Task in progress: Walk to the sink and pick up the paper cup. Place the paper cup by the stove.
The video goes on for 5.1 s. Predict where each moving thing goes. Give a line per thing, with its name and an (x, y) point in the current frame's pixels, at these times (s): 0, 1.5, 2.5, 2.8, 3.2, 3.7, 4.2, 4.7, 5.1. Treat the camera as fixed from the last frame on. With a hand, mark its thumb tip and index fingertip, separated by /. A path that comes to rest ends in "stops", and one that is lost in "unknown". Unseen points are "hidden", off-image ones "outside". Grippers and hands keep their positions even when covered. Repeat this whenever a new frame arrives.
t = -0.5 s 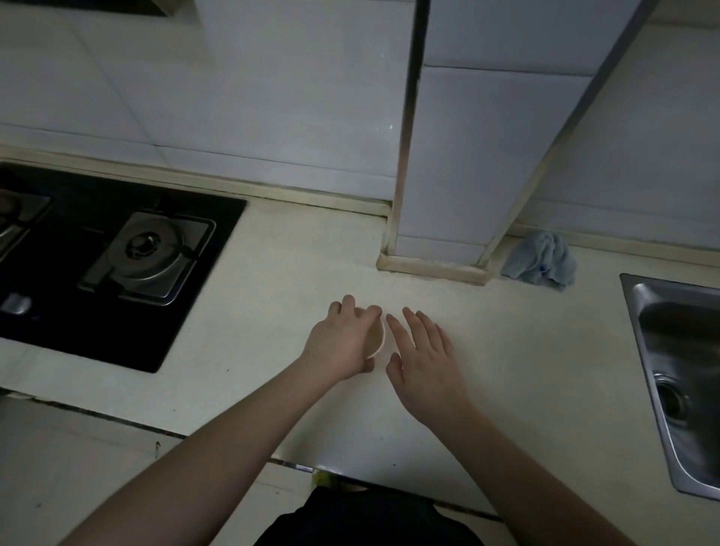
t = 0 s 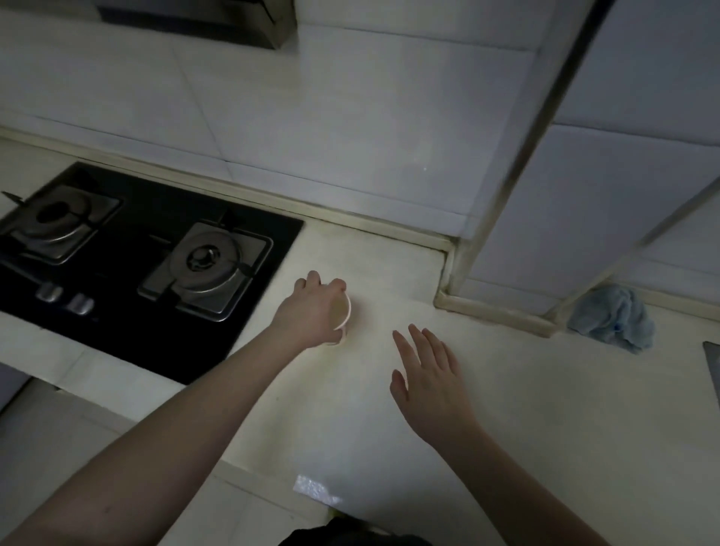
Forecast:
white and red paper cup: (335, 314) (309, 249) (300, 247) stops
light blue rag: (613, 317) (613, 317) (613, 317) (613, 317) (613, 317) (614, 313) (623, 370) (503, 353) (375, 405)
left hand: (340, 334)/(341, 288) (309, 260)/(313, 220) (466, 333)/(477, 289) (569, 358)/(570, 312) (572, 373)/(566, 330) (527, 358)/(513, 324) (491, 357)/(487, 323) (422, 364)/(425, 330) (413, 359)/(416, 330)
right hand: (398, 371)/(401, 339) (338, 285)/(349, 252) (505, 347)/(524, 312) (584, 367)/(610, 337) (613, 350)/(635, 324) (590, 316)/(603, 299) (605, 383)/(608, 362) (483, 374)/(486, 337) (378, 440)/(349, 417)

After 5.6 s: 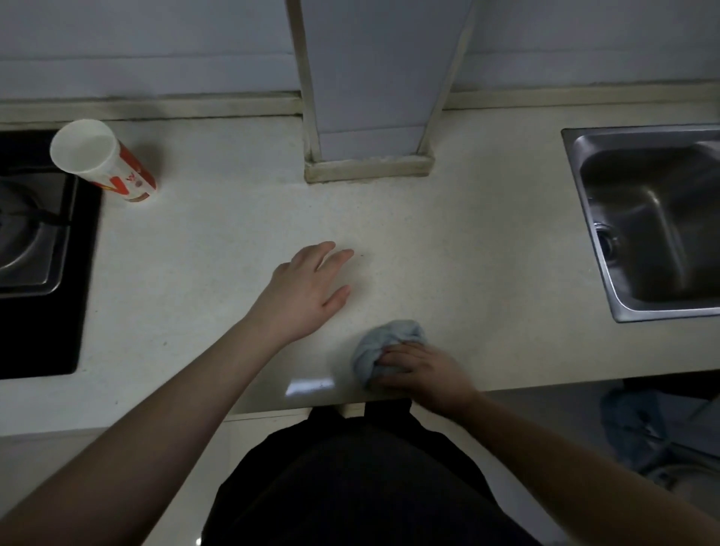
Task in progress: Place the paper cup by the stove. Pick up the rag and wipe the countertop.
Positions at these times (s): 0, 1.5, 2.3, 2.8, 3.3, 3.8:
light blue rag: (388, 351) (349, 264) (480, 233) (456, 145) (462, 141) (460, 121)
left hand: (346, 288)/(344, 249) (349, 252)/(349, 221) (433, 245)/(437, 213) (410, 209)/(412, 166) (400, 224)/(398, 181) (401, 212)/(396, 169)
right hand: (392, 385)/(372, 374) (328, 290)/(321, 281) (474, 244)/(471, 226) (460, 144)/(466, 124) (444, 157)/(452, 141) (444, 140)/(451, 117)

